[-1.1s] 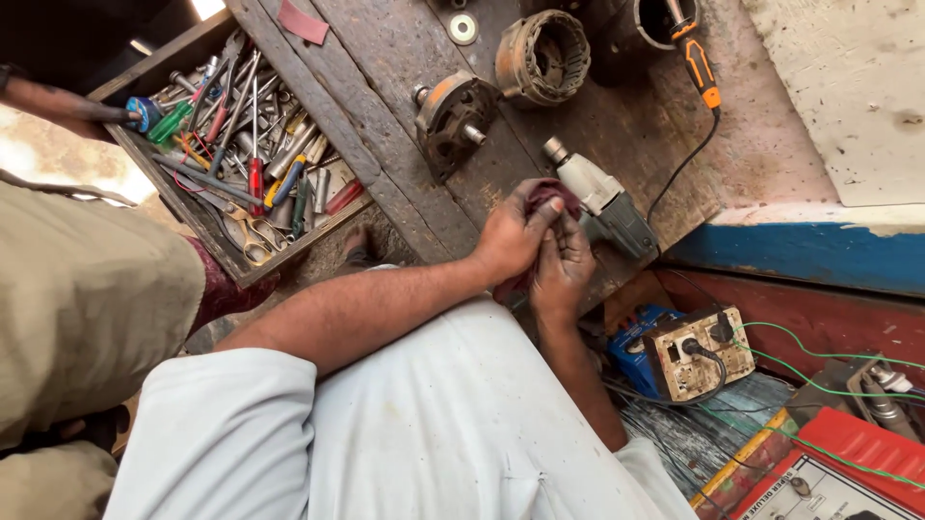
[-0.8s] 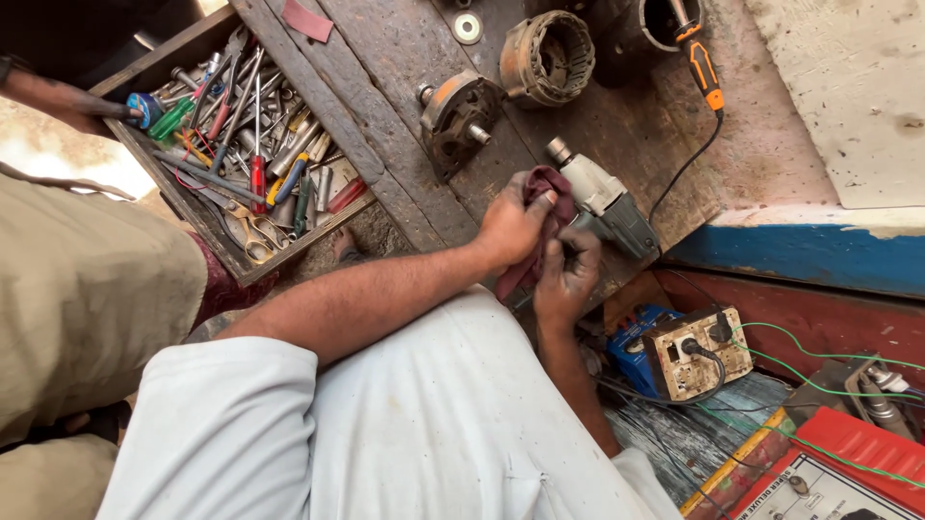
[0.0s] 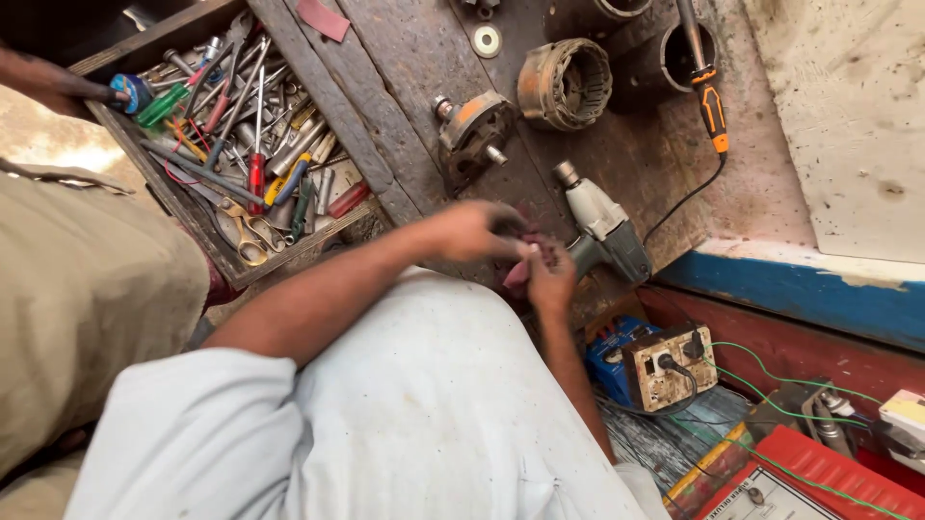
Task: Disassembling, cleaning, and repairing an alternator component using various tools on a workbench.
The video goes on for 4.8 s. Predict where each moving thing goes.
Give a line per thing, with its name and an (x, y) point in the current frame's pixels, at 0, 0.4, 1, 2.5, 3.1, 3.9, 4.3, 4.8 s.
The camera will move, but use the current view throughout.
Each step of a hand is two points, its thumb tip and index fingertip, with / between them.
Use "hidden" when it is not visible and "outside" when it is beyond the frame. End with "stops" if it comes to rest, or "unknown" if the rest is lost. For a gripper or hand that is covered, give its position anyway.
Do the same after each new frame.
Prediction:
maroon cloth rag: (529, 263) (472, 268) stops
alternator rotor with end housing: (474, 136) (474, 136) (445, 148) (469, 177) (473, 177) (465, 165) (464, 156) (462, 147)
left hand: (524, 256)/(524, 225) (419, 153)/(417, 162) (423, 134)/(437, 165) (476, 204)/(420, 146) (478, 206)/(423, 146) (473, 201)/(423, 142) (468, 191)/(411, 140) (458, 160)/(399, 130)
right hand: (534, 243)/(536, 244) (500, 220)/(513, 210) (478, 173)/(468, 185) (523, 211)/(481, 219) (528, 210)/(490, 217) (525, 170)/(513, 157) (522, 154)/(504, 150) (518, 133)/(504, 132)

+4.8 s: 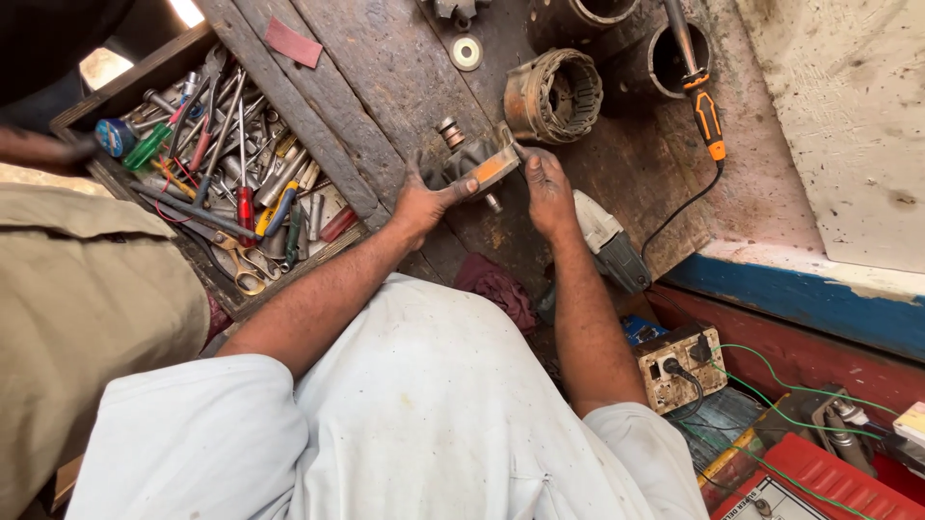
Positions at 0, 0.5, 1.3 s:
alternator rotor with end housing: (477, 169) (464, 134) (459, 117)
left hand: (473, 187)/(412, 151) (445, 155)/(427, 128) (425, 86)/(420, 94)
right hand: (534, 158)/(519, 150) (555, 186)/(533, 173) (516, 233)/(508, 221)

